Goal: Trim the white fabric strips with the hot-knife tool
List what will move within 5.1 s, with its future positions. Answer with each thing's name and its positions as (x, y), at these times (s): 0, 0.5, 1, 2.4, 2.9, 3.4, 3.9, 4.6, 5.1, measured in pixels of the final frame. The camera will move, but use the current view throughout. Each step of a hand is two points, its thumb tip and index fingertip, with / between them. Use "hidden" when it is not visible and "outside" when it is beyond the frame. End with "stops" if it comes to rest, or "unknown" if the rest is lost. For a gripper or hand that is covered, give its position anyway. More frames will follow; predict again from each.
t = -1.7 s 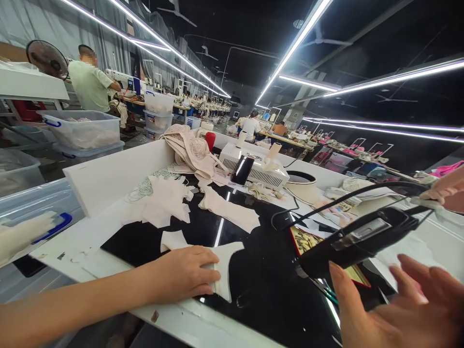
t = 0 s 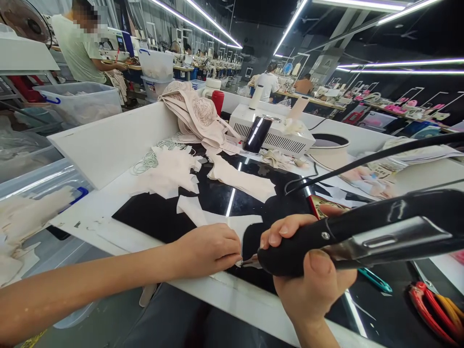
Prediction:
black hot-knife tool: (366, 237) (364, 237) (360, 235) (357, 232) (356, 231) (355, 239) (389, 206) (372, 201) (363, 196)
white fabric piece: (221, 224) (217, 219) (219, 222) (219, 223) (219, 223) (223, 232) (220, 256) (216, 252) (215, 251)
left hand: (240, 258)/(238, 264) (238, 250)/(242, 255) (231, 251)/(237, 263) (230, 255)/(237, 266) (230, 256)/(240, 264) (222, 258)/(233, 266) (244, 250)/(256, 252) (246, 247)/(253, 240) (246, 244)/(253, 242)
right hand: (308, 241)/(325, 212) (308, 242)/(324, 213) (308, 241)/(323, 212) (303, 233)/(323, 210) (298, 231)/(318, 209) (301, 245)/(315, 215) (341, 202)/(356, 190) (327, 199)/(339, 190) (321, 197)/(332, 187)

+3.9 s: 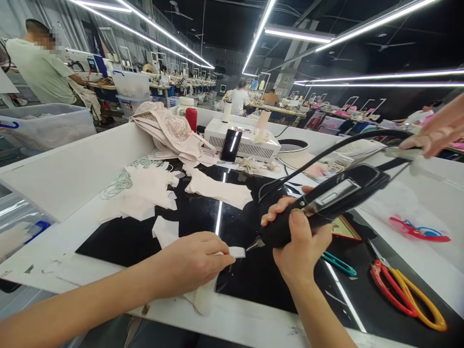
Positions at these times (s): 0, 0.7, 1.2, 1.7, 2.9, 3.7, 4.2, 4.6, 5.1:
black hot-knife tool: (324, 204) (314, 201) (306, 198) (306, 199) (311, 209) (296, 201) (303, 203) (300, 210) (308, 212)
left hand: (222, 264)/(235, 264) (227, 260)/(233, 251) (227, 256)/(234, 252) (227, 254)/(233, 253) (213, 255)/(218, 257) stops
right hand: (290, 205)/(303, 192) (281, 204)/(292, 193) (276, 202)/(287, 192) (274, 204)/(286, 194) (278, 212)/(291, 197) (265, 203)/(278, 190) (272, 206)/(285, 191) (266, 216)/(278, 198) (273, 216)/(287, 199)

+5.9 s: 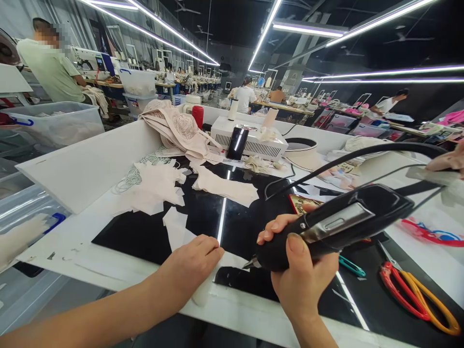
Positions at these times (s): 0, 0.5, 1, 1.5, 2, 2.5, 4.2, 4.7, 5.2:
black hot-knife tool: (334, 226) (340, 235) (342, 241) (314, 215) (298, 210) (285, 202) hidden hidden hidden
white fabric piece: (204, 263) (203, 263) (199, 249) (198, 247) (198, 244) (197, 245) hidden hidden (219, 265)
left hand: (198, 258)/(218, 259) (199, 260)/(217, 263) (228, 307)/(234, 267) (224, 311)/(232, 269) (222, 308)/(231, 271) (221, 304)/(232, 273) unknown
right hand: (285, 227)/(303, 208) (287, 234)/(308, 213) (284, 240)/(305, 221) (273, 220)/(287, 201) (261, 215)/(274, 200) (252, 208)/(267, 190) unknown

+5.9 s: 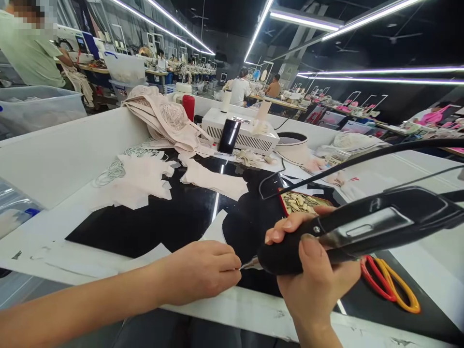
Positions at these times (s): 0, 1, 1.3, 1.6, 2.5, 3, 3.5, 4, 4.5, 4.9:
black hot-knife tool: (357, 232) (355, 239) (356, 240) (356, 240) (330, 220) (316, 209) (317, 215) (317, 213) (301, 201) (289, 196)
white fabric piece: (207, 246) (210, 246) (209, 246) (210, 246) (211, 248) (211, 249) (213, 253) (213, 253) (213, 253) (213, 258)
left hand: (235, 273)/(236, 277) (222, 267)/(230, 264) (222, 267)/(232, 267) (224, 271)/(234, 270) (219, 273)/(233, 270) (218, 279)/(235, 271) (216, 280)/(227, 263) (215, 274)/(226, 260) (215, 275)/(225, 259) (217, 273)/(223, 256)
right hand: (300, 227)/(319, 213) (295, 236)/(315, 218) (295, 238)/(315, 219) (296, 239)/(314, 219) (281, 219)/(299, 205) (275, 210)/(293, 197) (273, 214)/(292, 202) (274, 214)/(294, 200) (265, 202)/(285, 192) (257, 198)/(276, 188)

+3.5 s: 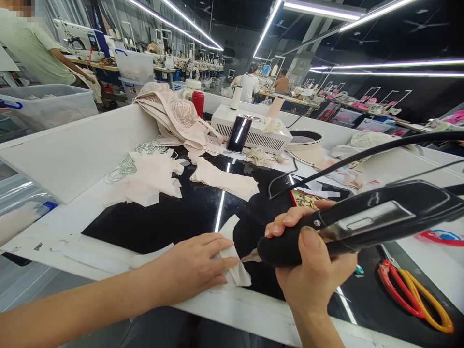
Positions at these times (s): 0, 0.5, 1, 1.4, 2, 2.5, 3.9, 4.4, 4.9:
black hot-knife tool: (357, 223) (357, 221) (335, 207) (319, 201) (323, 200) (318, 201) (346, 186) (433, 195) (433, 195)
white fabric piece: (223, 253) (223, 254) (223, 254) (223, 259) (214, 268) (214, 269) (213, 269) (227, 258) (209, 233)
left hand: (227, 282)/(239, 264) (225, 275)/(237, 261) (225, 276)/(236, 260) (227, 274)/(233, 257) (221, 252)/(218, 249) (216, 253)/(226, 248) (228, 243)/(230, 244) (237, 252)/(234, 252) (206, 224)/(202, 214)
right hand: (296, 219)/(317, 206) (298, 218)/(319, 204) (286, 204)/(307, 195) (277, 200)/(297, 190) (277, 202)/(295, 190) (278, 202)/(296, 190) (299, 190)/(314, 182) unknown

